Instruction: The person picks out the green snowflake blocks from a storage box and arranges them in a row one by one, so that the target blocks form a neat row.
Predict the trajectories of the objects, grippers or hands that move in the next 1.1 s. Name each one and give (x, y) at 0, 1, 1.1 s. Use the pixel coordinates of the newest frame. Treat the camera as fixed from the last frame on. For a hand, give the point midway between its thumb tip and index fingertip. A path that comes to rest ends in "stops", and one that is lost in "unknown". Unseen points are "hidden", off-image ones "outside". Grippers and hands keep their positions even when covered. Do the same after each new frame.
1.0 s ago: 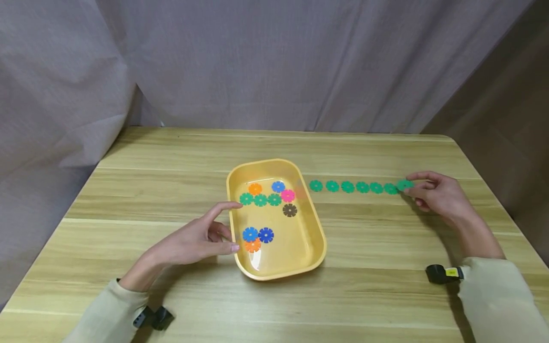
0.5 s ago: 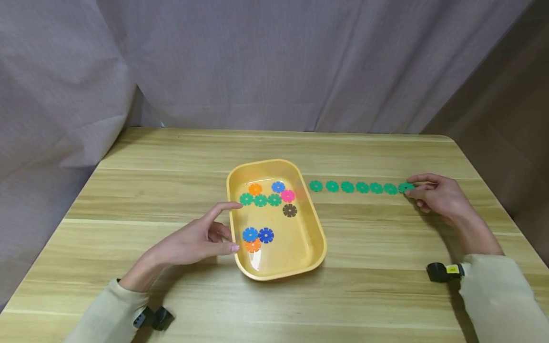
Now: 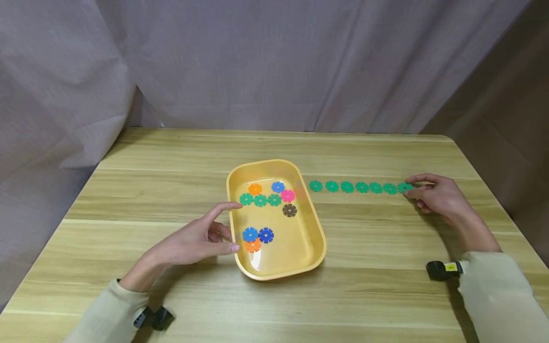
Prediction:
right hand: (412, 187) (386, 160) (379, 160)

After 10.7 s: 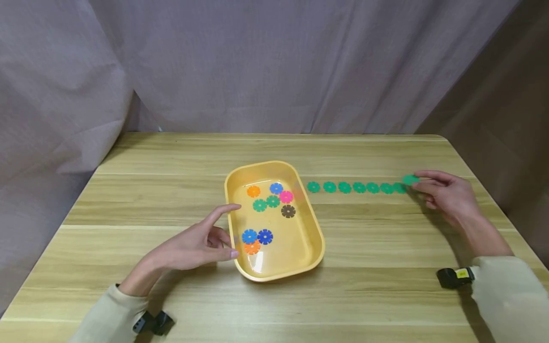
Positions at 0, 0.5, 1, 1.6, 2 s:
right hand: (419, 180) (421, 185) (422, 187) (407, 166) (357, 165)

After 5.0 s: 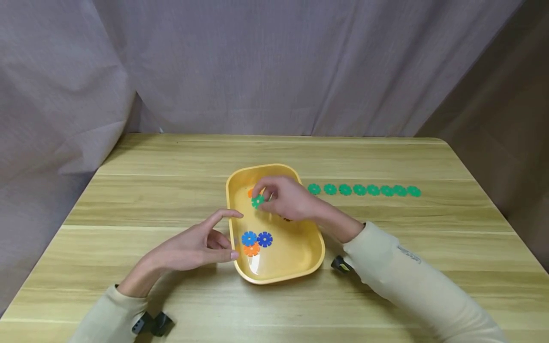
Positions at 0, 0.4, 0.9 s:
green snowflake block: (257, 201) (256, 196) (263, 189)
right hand: (266, 203) (266, 198) (273, 191)

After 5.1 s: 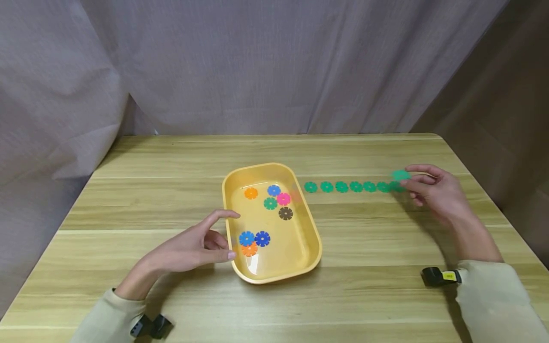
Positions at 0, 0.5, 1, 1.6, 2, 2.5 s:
green snowflake block: (401, 175) (420, 175) (425, 182) (425, 186) stops
right hand: (410, 176) (427, 175) (429, 182) (430, 185) (432, 183) (417, 162)

